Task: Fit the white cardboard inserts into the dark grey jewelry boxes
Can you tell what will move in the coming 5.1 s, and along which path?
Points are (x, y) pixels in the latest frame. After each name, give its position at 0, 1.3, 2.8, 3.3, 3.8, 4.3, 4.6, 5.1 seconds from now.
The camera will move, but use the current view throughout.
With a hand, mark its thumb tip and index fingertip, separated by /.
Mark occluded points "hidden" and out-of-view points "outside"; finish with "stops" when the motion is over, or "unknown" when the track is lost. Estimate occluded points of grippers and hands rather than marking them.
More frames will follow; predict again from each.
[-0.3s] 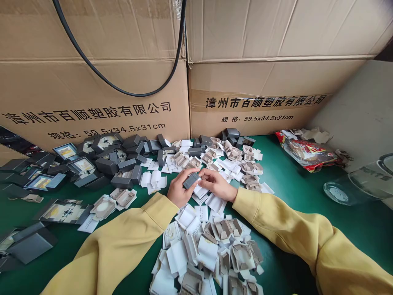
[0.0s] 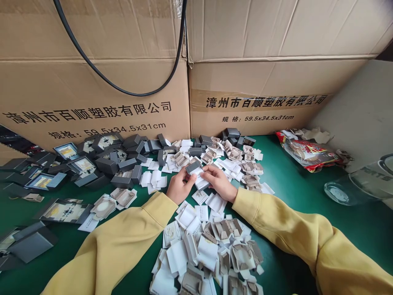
dark grey jewelry box: (193, 168) (203, 170) (208, 179) (207, 180) (197, 170) (160, 149) stops
left hand: (195, 176)/(195, 170) (198, 180)/(197, 177) (198, 187)/(206, 176) (196, 186)/(205, 179) (195, 181)/(193, 164) (164, 154)/(157, 140) (159, 155)/(152, 143) (151, 152)/(148, 140)
right hand: (200, 174)/(202, 175) (202, 175)/(203, 168) (202, 178)/(203, 175) (202, 187)/(199, 171) (205, 174)/(202, 167) (203, 178)/(197, 171) (202, 180)/(196, 175) (201, 181)/(196, 176)

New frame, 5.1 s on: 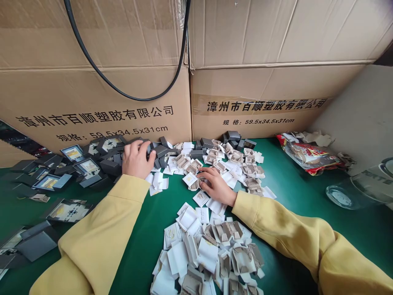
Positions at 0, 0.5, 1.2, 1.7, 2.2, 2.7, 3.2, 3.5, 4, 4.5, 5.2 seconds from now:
dark grey jewelry box: hidden hidden hidden (131, 150) (133, 149) (119, 141) (165, 172) (186, 186) (174, 173) stops
white cardboard insert: (187, 218) (187, 218) (187, 218) (187, 218) (187, 218) (187, 218) (187, 218) (187, 218) (187, 218) (186, 217) (194, 197)
left hand: (154, 154)/(151, 143) (143, 154)/(136, 142) (145, 152)/(138, 142) (142, 151)/(137, 140) (145, 150)/(136, 139) (135, 144)/(111, 126) unknown
right hand: (202, 183)/(197, 179) (202, 183)/(196, 179) (202, 183)/(197, 179) (202, 183)/(197, 179) (202, 183)/(197, 179) (202, 183)/(197, 179) (203, 181)/(202, 180) (204, 179)/(202, 178) (195, 213)/(194, 211) (197, 237)/(182, 225) (197, 195)/(190, 190)

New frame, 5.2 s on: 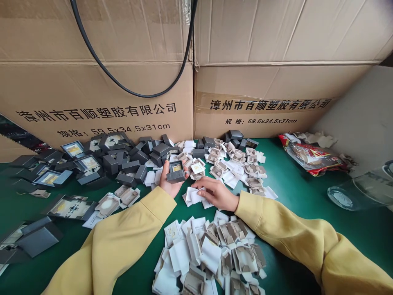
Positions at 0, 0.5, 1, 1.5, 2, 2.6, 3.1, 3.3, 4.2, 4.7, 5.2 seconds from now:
dark grey jewelry box: (176, 171) (179, 180) (183, 186) (189, 190) (189, 186) (191, 183) (198, 185) (198, 184) (200, 186) (201, 187) (198, 184)
white cardboard insert: (196, 195) (201, 182) (207, 170) (205, 175) (202, 179) (211, 165) (204, 178) hidden hidden hidden hidden
left hand: (167, 162)/(184, 161) (174, 163)/(187, 166) (181, 165)/(192, 172) (186, 170)/(196, 174) (183, 165)/(195, 170) (178, 165)/(193, 165) (195, 175)/(200, 166) (197, 177)/(201, 167) (199, 181)/(204, 170) (200, 181)/(205, 172) (197, 176)/(202, 170)
right hand: (199, 193)/(192, 188) (206, 175)/(205, 177) (212, 172)/(210, 168) (206, 178)/(203, 169) (204, 177)/(206, 176) (213, 166)/(214, 171) (209, 177)/(204, 176) (203, 186)/(198, 186) (203, 193)/(199, 190) (203, 195)/(200, 193) (202, 191)/(198, 184)

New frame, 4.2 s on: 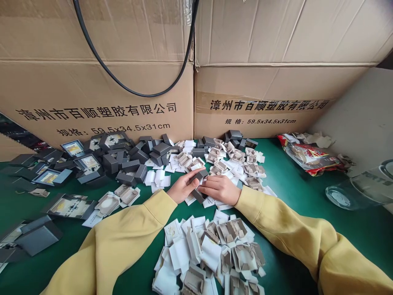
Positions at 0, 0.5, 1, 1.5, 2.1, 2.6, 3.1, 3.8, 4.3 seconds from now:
dark grey jewelry box: (200, 185) (201, 186) (198, 184) (199, 182) (200, 182) (199, 182) (198, 181) (194, 180) (194, 180)
left hand: (199, 180)/(204, 169) (200, 180)/(205, 171) (197, 176)/(202, 169) (203, 187)/(205, 171) (197, 192)/(206, 172) (198, 191)/(204, 172) (198, 190)/(204, 172) (197, 174)/(199, 169) (197, 174)/(200, 170)
right hand: (203, 192)/(199, 189) (203, 194)/(200, 193) (202, 190)/(198, 183) (202, 188)/(201, 182) (201, 185)/(206, 186) (200, 184)/(203, 184) (202, 183)/(206, 185) (196, 204)/(195, 188) (199, 195)/(194, 189)

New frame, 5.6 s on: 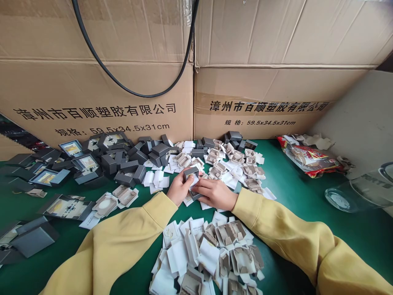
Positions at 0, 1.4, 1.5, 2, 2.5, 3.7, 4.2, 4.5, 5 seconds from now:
dark grey jewelry box: (192, 182) (186, 180) (184, 179) (185, 179) (187, 180) (187, 180) (191, 184) (196, 184) (196, 186)
white cardboard insert: hidden (188, 183) (186, 181) (187, 182) (189, 182) (188, 182) (192, 187) (196, 188) (195, 189)
white cardboard insert: hidden (206, 203) (206, 203) (206, 203) (206, 203) (207, 201) (209, 185) (212, 179) (208, 182)
left hand: (196, 175)/(197, 171) (190, 175)/(190, 166) (188, 174)/(188, 165) (188, 174)/(188, 165) (190, 175)/(190, 167) (190, 174)/(190, 166) (196, 178)/(198, 171) stops
right hand: (197, 197)/(193, 193) (202, 186)/(202, 180) (201, 184)/(203, 181) (198, 187)/(199, 178) (197, 188)/(202, 179) (208, 211)/(202, 198) (212, 186)/(211, 184) (217, 180)/(216, 178) (212, 185)/(211, 183)

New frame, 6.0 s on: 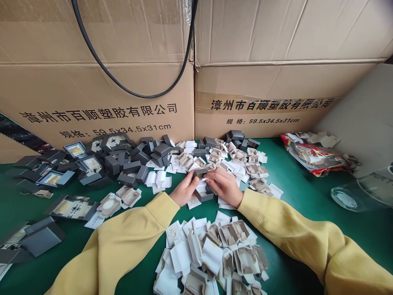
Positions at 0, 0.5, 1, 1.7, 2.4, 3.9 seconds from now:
dark grey jewelry box: (203, 184) (204, 186) (204, 186) (204, 188) (201, 196) (196, 188)
left hand: (198, 177)/(203, 171) (200, 178)/(204, 171) (199, 178)/(204, 171) (203, 181)/(207, 174) (207, 187)/(208, 184) (198, 176)/(202, 172)
right hand: (209, 181)/(204, 179) (209, 182)/(203, 182) (208, 183)/(202, 181) (211, 180)/(208, 182) (208, 186)/(206, 182) (213, 171)/(212, 174)

